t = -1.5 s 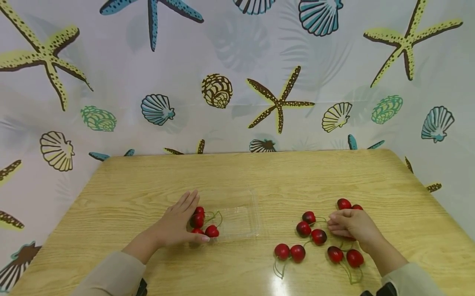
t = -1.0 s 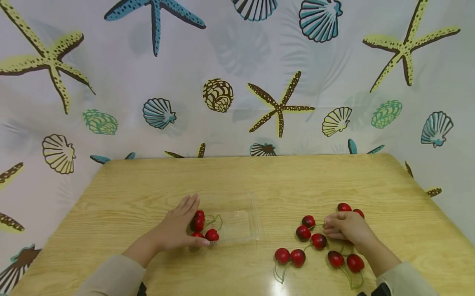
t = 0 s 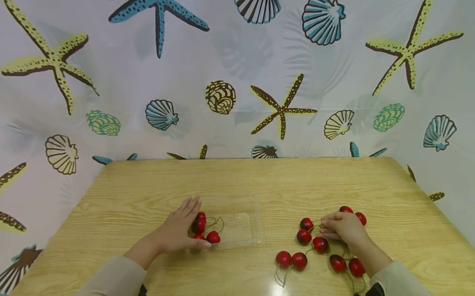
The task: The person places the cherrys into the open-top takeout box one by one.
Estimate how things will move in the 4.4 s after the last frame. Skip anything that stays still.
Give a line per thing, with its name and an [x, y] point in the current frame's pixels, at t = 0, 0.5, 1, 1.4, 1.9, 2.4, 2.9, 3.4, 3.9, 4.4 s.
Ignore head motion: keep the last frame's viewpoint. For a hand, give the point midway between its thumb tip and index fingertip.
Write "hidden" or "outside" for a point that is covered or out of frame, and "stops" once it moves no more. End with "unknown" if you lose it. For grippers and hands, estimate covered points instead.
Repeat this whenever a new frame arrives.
pair of red cherries: [305, 230] [305, 226] [299, 221] [291, 217] [278, 213] [264, 212] [250, 213] [238, 214] [227, 214] [218, 214]
right hand: [301, 212] [302, 207] [297, 204] [289, 200] [277, 196] [265, 194] [252, 194] [242, 196] [231, 195] [222, 195]

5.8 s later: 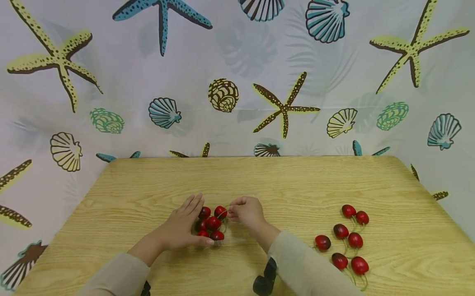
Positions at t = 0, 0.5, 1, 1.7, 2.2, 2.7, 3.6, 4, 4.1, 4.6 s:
right hand: [220, 200] [221, 201] [224, 201] [232, 201] [242, 203] [254, 211] [270, 235] [272, 247] [274, 249] [276, 254]

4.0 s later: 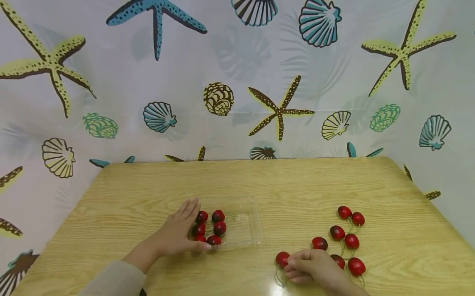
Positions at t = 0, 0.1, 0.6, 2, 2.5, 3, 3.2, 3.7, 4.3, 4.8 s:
pair of red cherries: [286, 260] [286, 260] [286, 260] [289, 253] [287, 251] [285, 241] [283, 237] [276, 226] [259, 220] [247, 216]
right hand: [270, 250] [271, 253] [273, 257] [270, 255] [270, 251] [268, 243] [266, 240] [260, 231] [246, 224] [237, 219]

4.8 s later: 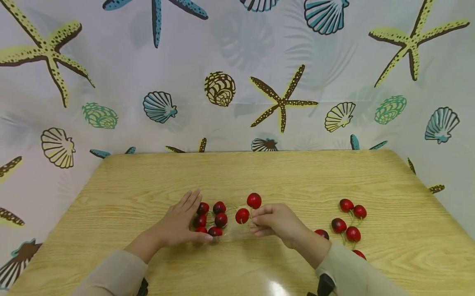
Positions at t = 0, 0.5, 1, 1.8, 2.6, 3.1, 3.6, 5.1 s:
pair of red cherries: [248, 209] [242, 210] [235, 214] [230, 221] [231, 222] stops
right hand: [238, 212] [233, 210] [228, 211] [224, 214] [225, 216] [230, 214] [233, 211] [270, 208]

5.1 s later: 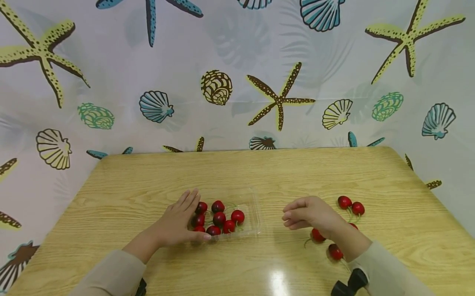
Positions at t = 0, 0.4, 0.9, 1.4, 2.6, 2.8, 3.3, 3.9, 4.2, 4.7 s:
right hand: [268, 206] [278, 204] [295, 200] [316, 199] [337, 206] [337, 208] [334, 209] [332, 205] [331, 202] [330, 200]

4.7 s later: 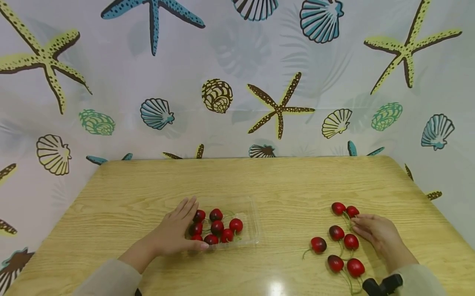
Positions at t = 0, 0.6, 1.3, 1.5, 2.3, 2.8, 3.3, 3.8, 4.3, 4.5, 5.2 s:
pair of red cherries: [345, 210] [345, 208] [338, 203] [335, 202] [319, 198] [304, 195] [285, 192] [268, 194] [255, 197] [249, 200] [237, 206]
right hand: [330, 209] [331, 202] [325, 197] [322, 197] [309, 193] [295, 190] [280, 187] [265, 188] [253, 191] [247, 193] [235, 198]

